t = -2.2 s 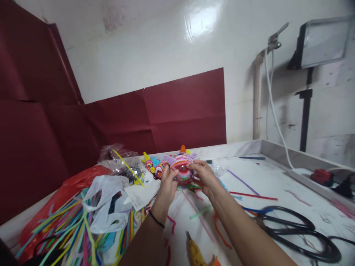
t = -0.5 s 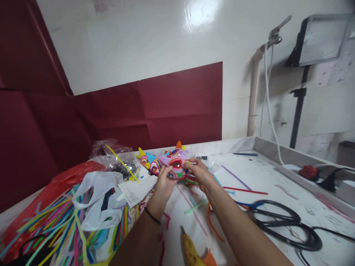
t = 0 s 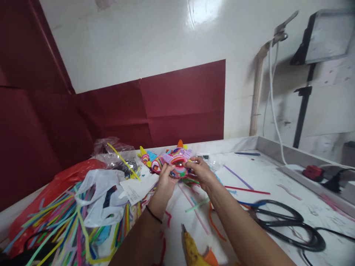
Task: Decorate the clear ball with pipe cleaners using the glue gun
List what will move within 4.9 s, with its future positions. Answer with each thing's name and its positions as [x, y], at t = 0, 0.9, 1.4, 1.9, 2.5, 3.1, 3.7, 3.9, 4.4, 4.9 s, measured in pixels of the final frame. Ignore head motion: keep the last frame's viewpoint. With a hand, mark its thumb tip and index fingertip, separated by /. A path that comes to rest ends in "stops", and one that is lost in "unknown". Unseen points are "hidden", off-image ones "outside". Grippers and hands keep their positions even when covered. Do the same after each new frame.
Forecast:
left hand: [177, 165]/[175, 162] [171, 162]/[174, 160] [181, 167]/[175, 160] [179, 166]/[171, 158] [178, 166]/[169, 158] [180, 165]/[170, 155] [179, 165]/[165, 157] [179, 164]/[167, 156] [178, 168]/[168, 156] [178, 168]/[171, 156]
right hand: [183, 164]/[190, 159] [183, 163]/[190, 159] [184, 162]/[189, 158] [184, 161]/[186, 157] [182, 158]/[183, 158] [184, 158]/[185, 159] [183, 158]/[185, 158] [183, 160]/[183, 161] [180, 163]/[179, 165] [182, 165]/[182, 164]

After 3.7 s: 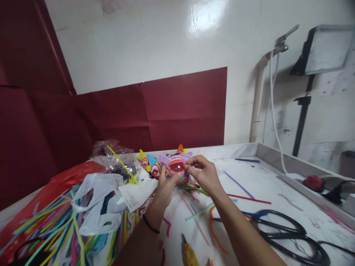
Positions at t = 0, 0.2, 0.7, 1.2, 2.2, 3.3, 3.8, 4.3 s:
clear ball decorated with pink and purple pipe cleaners: [177, 166] [177, 167] [176, 166] [177, 167] [177, 173] [177, 185] [177, 184] [180, 183]
yellow hot glue gun: [190, 255] [190, 255] [190, 255] [190, 255] [190, 255] [190, 255] [210, 220] [208, 201]
left hand: [180, 171]/[165, 162] [180, 171]/[167, 161] [179, 174]/[169, 162] [179, 174]/[172, 162] [176, 178]/[174, 170] [177, 190]/[174, 178] [178, 190]/[173, 172] [181, 194]/[176, 175]
right hand: [185, 165]/[187, 165] [185, 167]/[185, 168] [182, 170]/[181, 173] [184, 172]/[184, 171] [189, 185]/[189, 178] outside/[204, 265] [219, 230]/[201, 213] [213, 212]/[209, 219]

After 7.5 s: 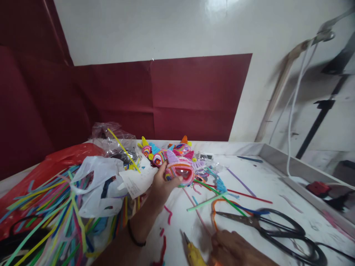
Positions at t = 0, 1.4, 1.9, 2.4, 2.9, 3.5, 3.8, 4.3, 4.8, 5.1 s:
clear ball decorated with pink and purple pipe cleaners: [181, 171] [181, 171] [177, 167] [175, 164] [177, 165] [176, 167] stops
left hand: [183, 176]/[172, 159] [183, 178]/[171, 156] [180, 172]/[166, 154] [177, 170]/[161, 155] unknown
right hand: [216, 259]/[211, 264] [191, 176]/[191, 185] [185, 171]/[192, 170] [180, 169]/[195, 155] [180, 169]/[193, 156] [179, 172]/[192, 158] [179, 172]/[192, 158] [179, 172]/[192, 158] stops

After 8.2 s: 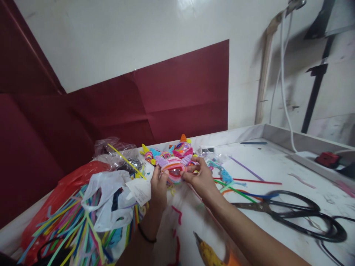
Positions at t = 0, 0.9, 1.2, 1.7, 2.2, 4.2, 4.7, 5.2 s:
yellow hot glue gun: [210, 254] [210, 254] [210, 254] [210, 254] [210, 254] [210, 254] [217, 235] [225, 215]
right hand: [180, 170]/[190, 160] [182, 168]/[192, 161] [182, 168]/[192, 162] [179, 171]/[188, 164] [178, 174]/[189, 164] [239, 264]/[219, 259] unknown

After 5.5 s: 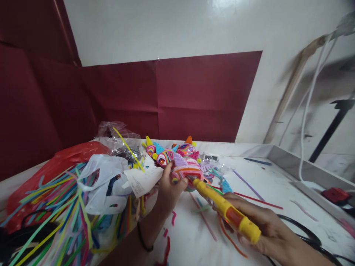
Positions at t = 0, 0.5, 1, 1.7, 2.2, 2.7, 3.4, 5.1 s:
clear ball decorated with pink and purple pipe cleaners: [187, 171] [190, 176] [196, 181] [198, 182] [199, 181] [198, 180] [198, 180] [191, 176]
yellow hot glue gun: [226, 209] [241, 201] [247, 205] [250, 207] [249, 212] [241, 226] [237, 232] [206, 256]
left hand: [184, 177]/[176, 161] [190, 185]/[182, 162] [192, 190]/[189, 165] [195, 192]/[192, 166] [196, 192]/[190, 167] [197, 191]/[190, 167] [194, 191]/[190, 167] [188, 177]/[183, 163]
right hand: [235, 230]/[210, 209] [256, 229]/[239, 221] [273, 233]/[260, 234] [276, 236]/[254, 229] [271, 241]/[245, 224] [262, 249]/[239, 216] [258, 253]/[240, 219] unknown

